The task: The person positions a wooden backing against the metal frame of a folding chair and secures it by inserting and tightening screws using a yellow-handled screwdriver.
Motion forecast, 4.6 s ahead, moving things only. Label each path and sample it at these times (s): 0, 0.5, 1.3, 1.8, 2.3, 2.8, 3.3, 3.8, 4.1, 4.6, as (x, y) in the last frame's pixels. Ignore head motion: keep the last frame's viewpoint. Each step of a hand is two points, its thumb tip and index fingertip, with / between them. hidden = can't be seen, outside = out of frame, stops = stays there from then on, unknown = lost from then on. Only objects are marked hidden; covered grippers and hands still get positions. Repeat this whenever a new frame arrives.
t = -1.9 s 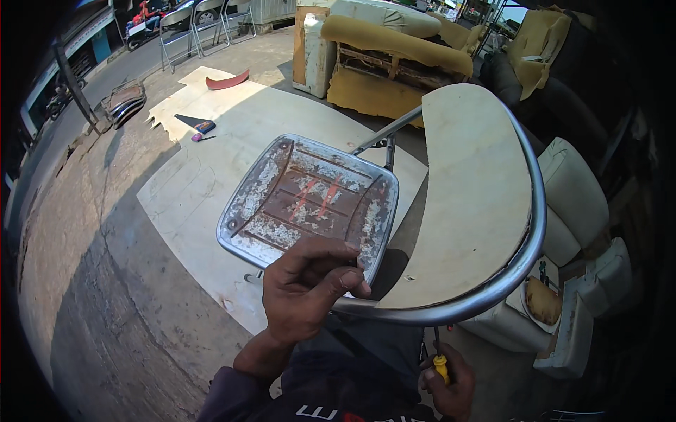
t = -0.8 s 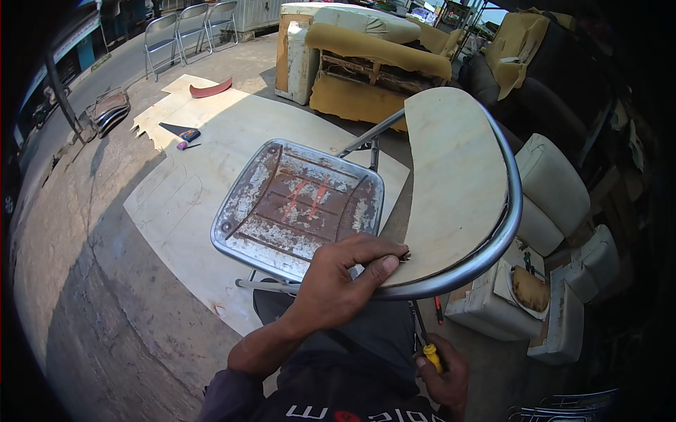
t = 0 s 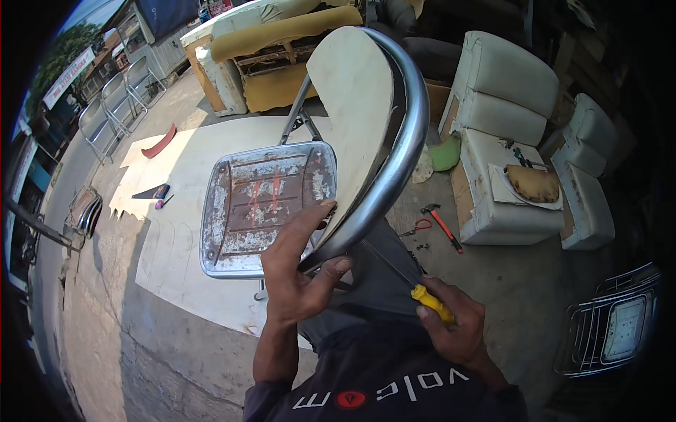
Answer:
rusty metal folding chair: (301, 209) (303, 205) (311, 205) (311, 199) (311, 196) (310, 198) (312, 198) (309, 202) (310, 198) (304, 200)
curved plywood backrest panel: (357, 121) (354, 112) (348, 101) (345, 94) (339, 89) (328, 92) (331, 92) (359, 113) (368, 110) (368, 121)
left hand: (356, 262)/(329, 206) (341, 256)/(311, 206) (331, 252)/(307, 214) (322, 253)/(295, 213) (317, 260)/(289, 230) (311, 262)/(282, 236) (311, 266)/(283, 241) (341, 265)/(307, 231) (352, 267)/(319, 219) (355, 267)/(332, 212)
right hand: (424, 308)/(427, 278) (414, 309)/(420, 277) (417, 313)/(417, 283) (419, 314)/(429, 280) (428, 307)/(430, 272) (426, 311)/(413, 290) (429, 307)/(426, 284) (426, 313)/(422, 289) (426, 306)/(432, 284) (432, 306)/(428, 291)

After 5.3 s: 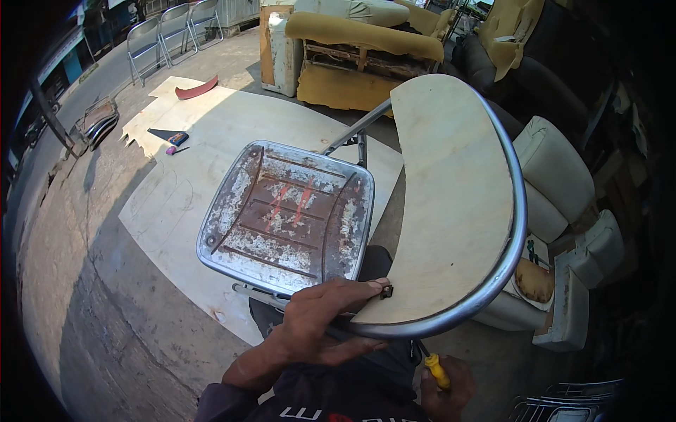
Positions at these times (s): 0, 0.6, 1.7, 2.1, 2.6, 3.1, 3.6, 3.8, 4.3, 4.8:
rusty metal folding chair: (322, 225) (317, 223) (326, 225) (313, 221) (270, 236) (318, 246) (321, 239) (325, 239) (282, 264) (224, 255)
curved plywood backrest panel: (454, 200) (457, 199) (455, 190) (381, 180) hidden hidden hidden hidden hidden (120, 325)
yellow-handled screwdriver: (430, 359) (433, 360) (509, 307) (495, 209) (350, 118) (356, 123) (354, 122) (352, 121) (371, 129) (402, 110)
left hand: (381, 339)/(383, 284) (382, 341)/(387, 290) (367, 312)/(388, 276) (255, 315)/(246, 292) (97, 339)/(88, 322) (286, 224)/(266, 172) (295, 223)/(256, 166) (302, 225)/(256, 168) (301, 215)/(274, 166) (300, 211)/(292, 190)
right hand: (424, 373)/(440, 359) (423, 374)/(434, 359) (486, 323)/(492, 309) (471, 225)/(470, 216) (350, 137)/(322, 118) (341, 145)/(318, 128) (343, 145)/(314, 136) (343, 146)/(313, 137) (364, 152)/(333, 137) (395, 157)/(344, 152)

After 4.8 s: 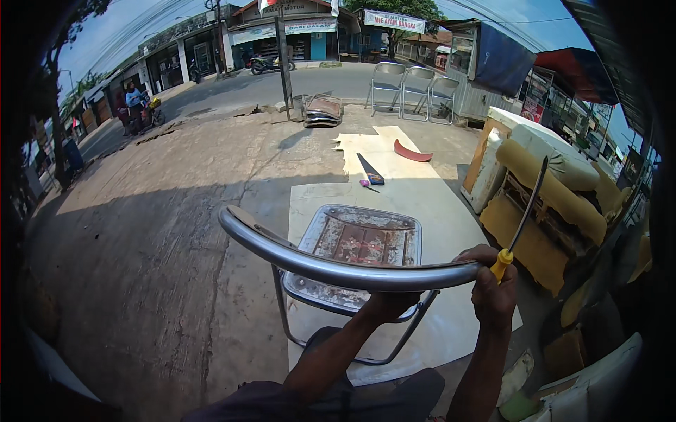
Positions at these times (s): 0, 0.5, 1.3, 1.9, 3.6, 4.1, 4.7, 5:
rusty metal folding chair: (354, 264) (353, 269) (405, 302) (401, 306) (437, 303) (417, 295) (342, 259) (330, 255)
yellow-handled screwdriver: (509, 250) (514, 253) (459, 297) (449, 287) outside outside outside outside
red-handled scissor blade: (441, 420) (441, 420) (441, 420) (441, 420) (441, 420) (438, 411) (405, 398) (410, 400)
left hand: (417, 289)/(423, 270) (394, 358)/(399, 341) (397, 265)/(325, 252) (482, 264)/(428, 230) (426, 266)/(419, 235) (405, 279)/(387, 217) (404, 152)/(371, 56) (407, 124)/(363, 40)
right hand: (484, 274)/(464, 258) (481, 271)/(463, 257) (429, 287)/(421, 262) (427, 270)/(415, 252) outside/(443, 419) (431, 419)/(436, 414) (395, 406)/(395, 403) (401, 406)/(398, 404)

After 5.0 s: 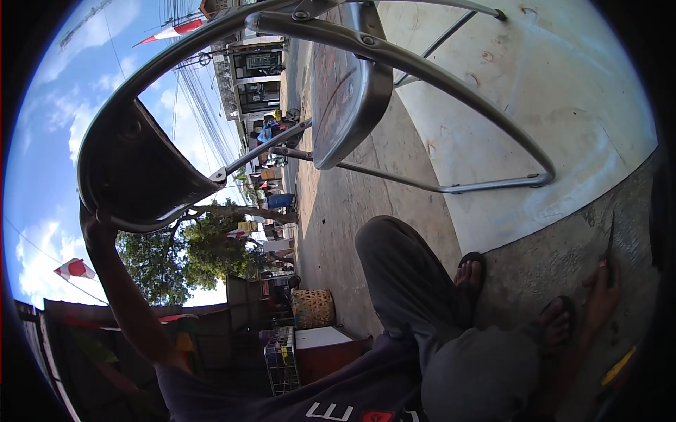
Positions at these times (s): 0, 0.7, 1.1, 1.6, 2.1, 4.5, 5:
rusty metal folding chair: (338, 95) (325, 101) (312, 101) (203, 96) (204, 196) hidden hidden
red-handled scissor blade: (607, 258) (587, 207) (281, 132) (151, 160) (129, 175) (636, 315) (634, 318)
left hand: (96, 208)/(97, 173) (108, 191)/(107, 160) (121, 192)/(117, 152) (131, 188)/(132, 156) (130, 178)/(134, 141) unknown
right hand: (605, 264)/(606, 255) (605, 198)/(599, 174) (321, 179)/(288, 139) (152, 209)/(128, 187) (144, 211)/(122, 187) unknown

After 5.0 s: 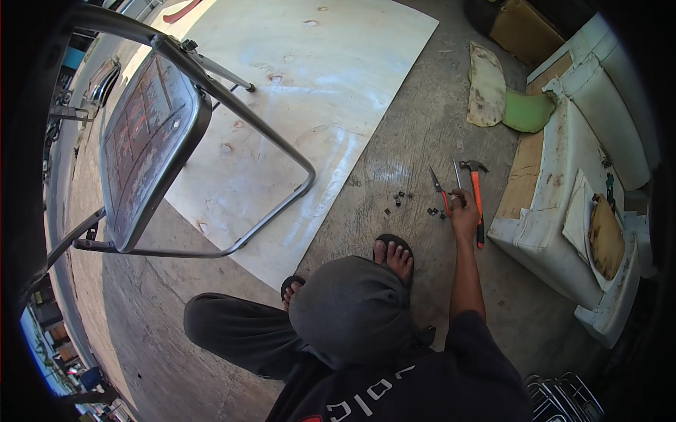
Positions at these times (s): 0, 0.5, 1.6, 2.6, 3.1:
rusty metal folding chair: hidden hidden (107, 150) (113, 142) (101, 165)
right hand: (454, 198)/(456, 193) (448, 219)/(450, 211) unknown

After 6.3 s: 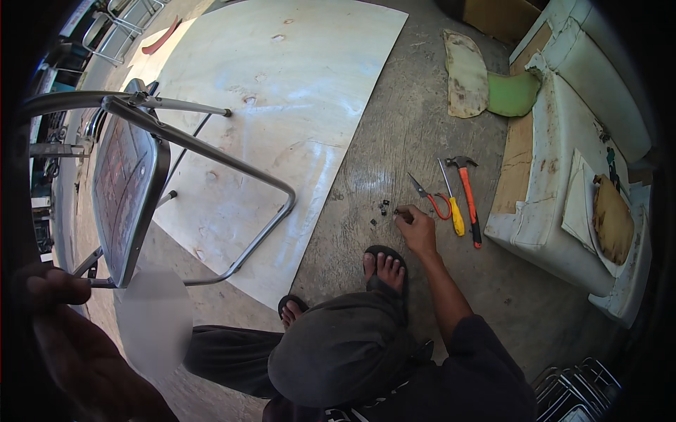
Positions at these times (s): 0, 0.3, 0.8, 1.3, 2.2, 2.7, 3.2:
small screw with clip nut: (397, 213) (390, 251) (390, 250) (399, 254) (408, 253) stops
left hand: (141, 269)/(161, 258) (373, 242)/(368, 231) (388, 249)/(390, 245) (396, 254)/(397, 251) (406, 254)/(407, 247) (402, 250)/(396, 258) (402, 247)/(399, 261)
right hand: (397, 219)/(400, 211) (394, 251)/(395, 240) (396, 251)/(393, 251) (402, 254)/(399, 254) (411, 253)/(411, 248) (408, 259)/(411, 254) (407, 261)/(411, 254)

